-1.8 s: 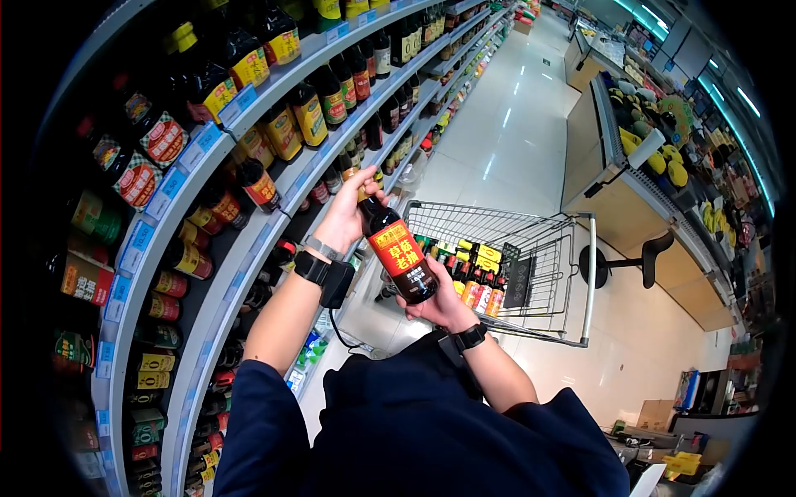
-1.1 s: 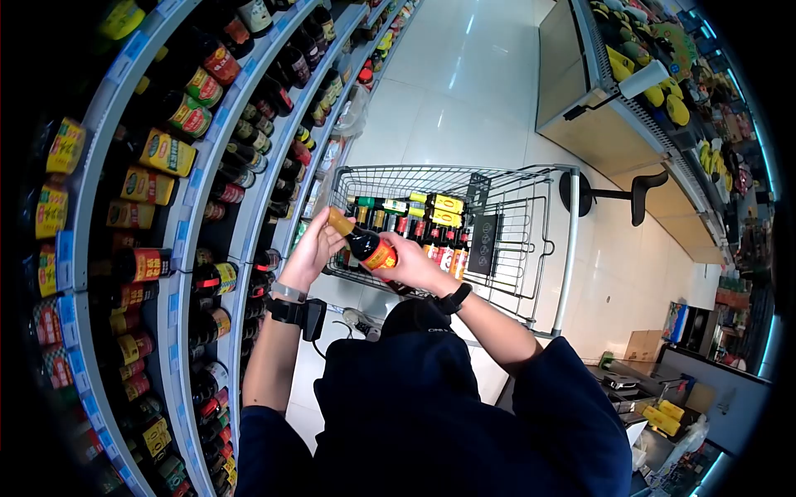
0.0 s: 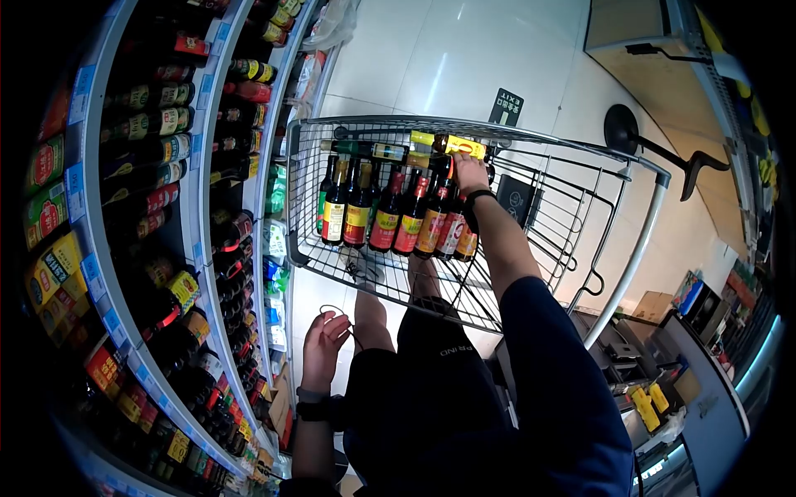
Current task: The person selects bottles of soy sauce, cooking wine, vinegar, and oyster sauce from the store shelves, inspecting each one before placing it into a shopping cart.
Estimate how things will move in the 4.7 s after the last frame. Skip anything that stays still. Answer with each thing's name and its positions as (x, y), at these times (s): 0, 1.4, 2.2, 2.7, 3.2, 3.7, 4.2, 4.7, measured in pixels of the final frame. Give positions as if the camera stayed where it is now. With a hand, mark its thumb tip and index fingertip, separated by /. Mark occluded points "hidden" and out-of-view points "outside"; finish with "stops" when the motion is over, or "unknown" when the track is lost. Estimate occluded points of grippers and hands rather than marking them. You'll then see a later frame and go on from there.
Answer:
dark soy sauce bottle with red label: (105, 367) (105, 367) (129, 450) outside outside outside outside (414, 245)
left hand: (318, 316)/(333, 311) (193, 369)/(194, 361) (120, 464)/(124, 461) outside outside/(131, 484) (123, 471)/(149, 476) (221, 491)/(258, 477) (297, 277)/(311, 248)
right hand: (459, 163)/(455, 152) (483, 220)/(492, 197) (402, 345)/(408, 325) outside/(196, 495) outside/(194, 489) (224, 490)/(218, 467) (300, 470)/(289, 431) (427, 255)/(442, 215)

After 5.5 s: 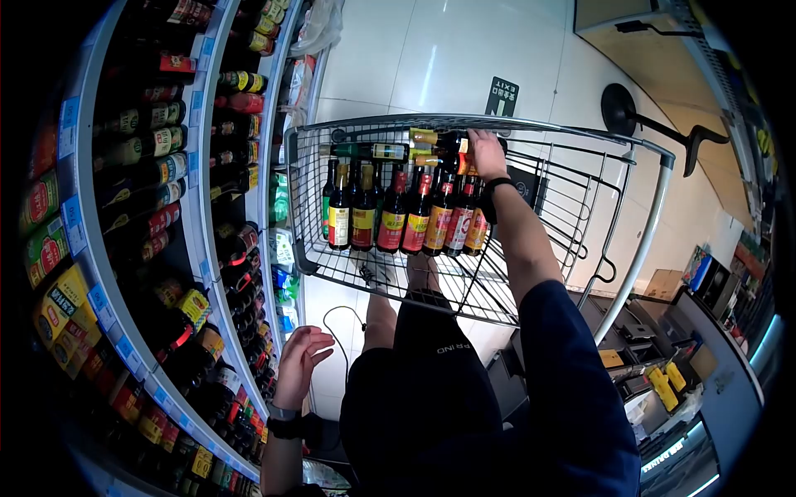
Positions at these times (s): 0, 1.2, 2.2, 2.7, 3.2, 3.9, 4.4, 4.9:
cooking wine bottle with yellow label: (60, 304) (60, 304) (60, 304) (62, 309) (130, 434) (194, 475) (200, 480) (188, 442)
left hand: (304, 331)/(316, 327) (308, 329)/(320, 325) (226, 477)/(224, 472) (250, 474)/(250, 469) (221, 475)/(218, 468) outside/(206, 491) outside/(209, 494) (231, 477)/(201, 461)
right hand: (472, 149)/(469, 125) (479, 157)/(481, 129) (121, 400)/(90, 389) unknown

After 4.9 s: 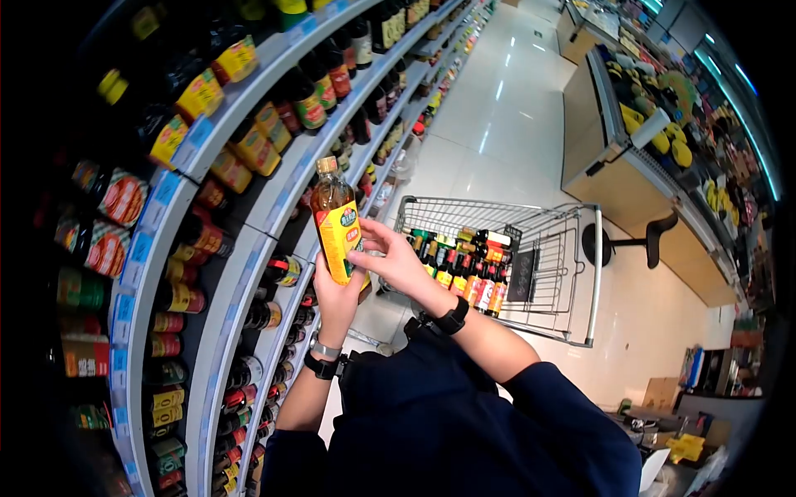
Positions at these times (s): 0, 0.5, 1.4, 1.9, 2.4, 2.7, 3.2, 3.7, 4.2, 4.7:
cooking wine bottle with yellow label: (338, 230) (421, 217) (432, 227) (434, 226) (434, 225) (433, 224) (440, 219) stops
left hand: (362, 259)/(343, 239) (389, 245)/(375, 223) (357, 289)/(334, 287) (374, 285)/(372, 282) (380, 288)/(380, 285) (383, 286)/(385, 284) (356, 276)/(359, 274) (295, 330)/(300, 324) (260, 377)/(263, 371) (250, 387)/(254, 381)
right hand: (350, 253)/(353, 217) (429, 226)/(429, 199) (436, 229)/(436, 217) (436, 227)/(437, 217) (438, 228)/(435, 216) (437, 229)/(435, 218) (439, 211)/(444, 207) (602, 266)/(579, 222) outside unknown

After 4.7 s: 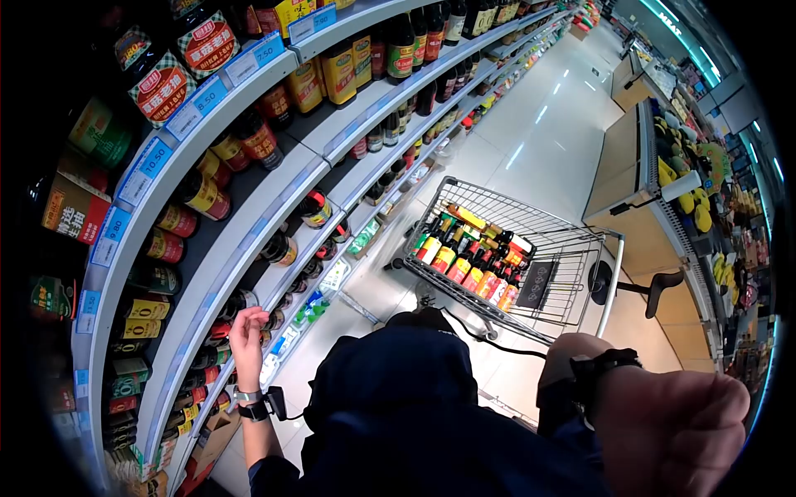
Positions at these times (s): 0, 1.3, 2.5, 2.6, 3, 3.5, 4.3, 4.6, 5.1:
cooking wine bottle with yellow label: (338, 75) (338, 75) (338, 75) (338, 75) (338, 75) (338, 75) (343, 80) (364, 74) (480, 102)
metal wire shopping cart: (507, 263) (507, 263) (514, 247) (515, 242) (525, 229) (532, 216) (534, 208) (538, 200) (538, 201)
left hand: (255, 313)/(260, 307) (265, 300)/(269, 294) (362, 191)/(367, 188) (391, 170)/(396, 167) (489, 149)/(486, 143) (372, 61)/(343, 58) (364, 60)/(334, 60) (394, 66)/(385, 42) (496, 81)/(481, 54)

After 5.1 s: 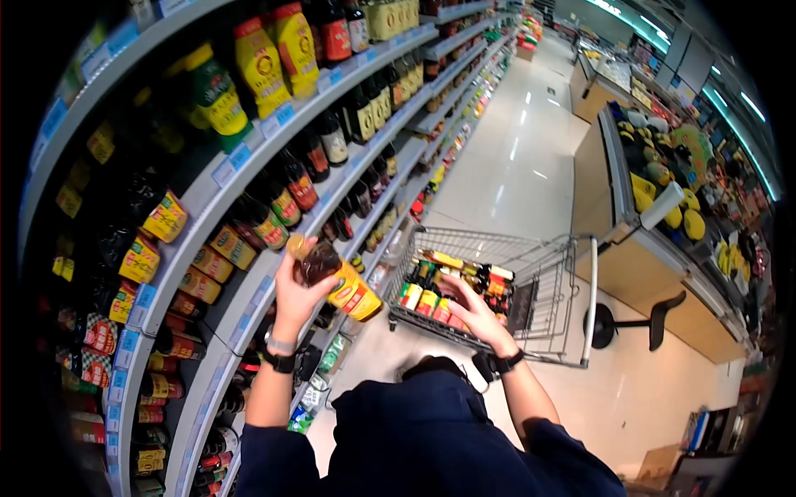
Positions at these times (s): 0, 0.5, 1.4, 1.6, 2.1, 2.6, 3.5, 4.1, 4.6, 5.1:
cooking wine bottle with yellow label: (341, 283) (437, 301) (503, 311) (500, 316) (497, 322) (497, 322) hidden hidden hidden (498, 324)
cooking wine bottle with yellow label: (233, 246) (233, 246) (233, 246) (233, 246) (233, 246) (233, 246) (233, 246) (233, 253) (239, 281) (367, 245)
left hand: (335, 274)/(314, 237) (444, 282)/(437, 274) (395, 277)/(397, 279) (403, 281)/(402, 285) (426, 289)/(425, 290) (420, 293)/(421, 293) (223, 241)/(210, 240) (226, 243)/(217, 238) (241, 282)/(224, 260) (333, 185)/(347, 184)
right hand: (448, 301)/(445, 275) (430, 316)/(455, 287) (499, 301)/(515, 305) (497, 309)/(511, 311) (491, 314)/(506, 317) (492, 316)/(506, 316) (448, 279)/(462, 271) (460, 282)/(467, 275) (369, 250)/(369, 226) (372, 261)/(369, 248)

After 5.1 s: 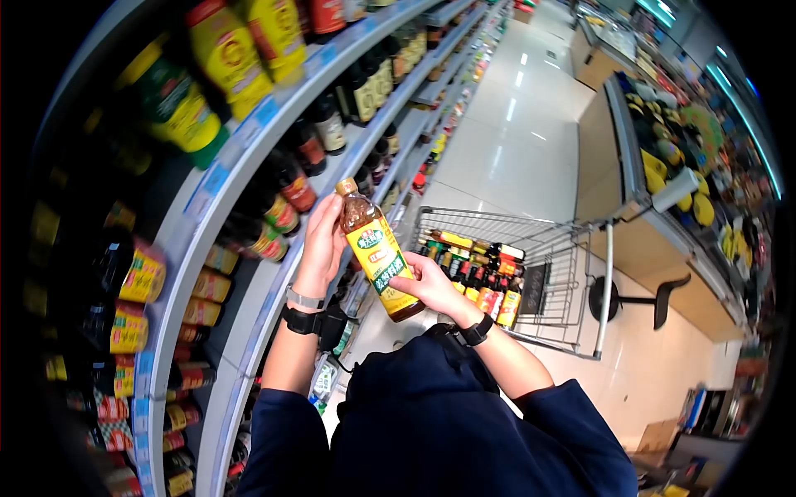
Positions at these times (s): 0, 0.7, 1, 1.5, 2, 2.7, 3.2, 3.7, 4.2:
cooking wine bottle with yellow label: (379, 257) (481, 224) (495, 233) (500, 272) (501, 286) (500, 290) (504, 289) (504, 284) (506, 283)
left hand: (335, 195)/(351, 189) (481, 213)/(474, 201) (490, 226)/(483, 219) (474, 253)/(468, 243) (421, 298)/(414, 300) (422, 309)/(418, 310) (427, 300)/(425, 300) (430, 293)/(428, 295) (430, 292)/(428, 292)
right hand: (388, 280)/(383, 262) (480, 243)/(489, 220) (486, 244)/(500, 223) (492, 272)/(504, 270) (489, 289)/(507, 291) (491, 291)/(512, 294) (497, 285)/(522, 293) (492, 288)/(521, 282) (493, 289)/(521, 278)

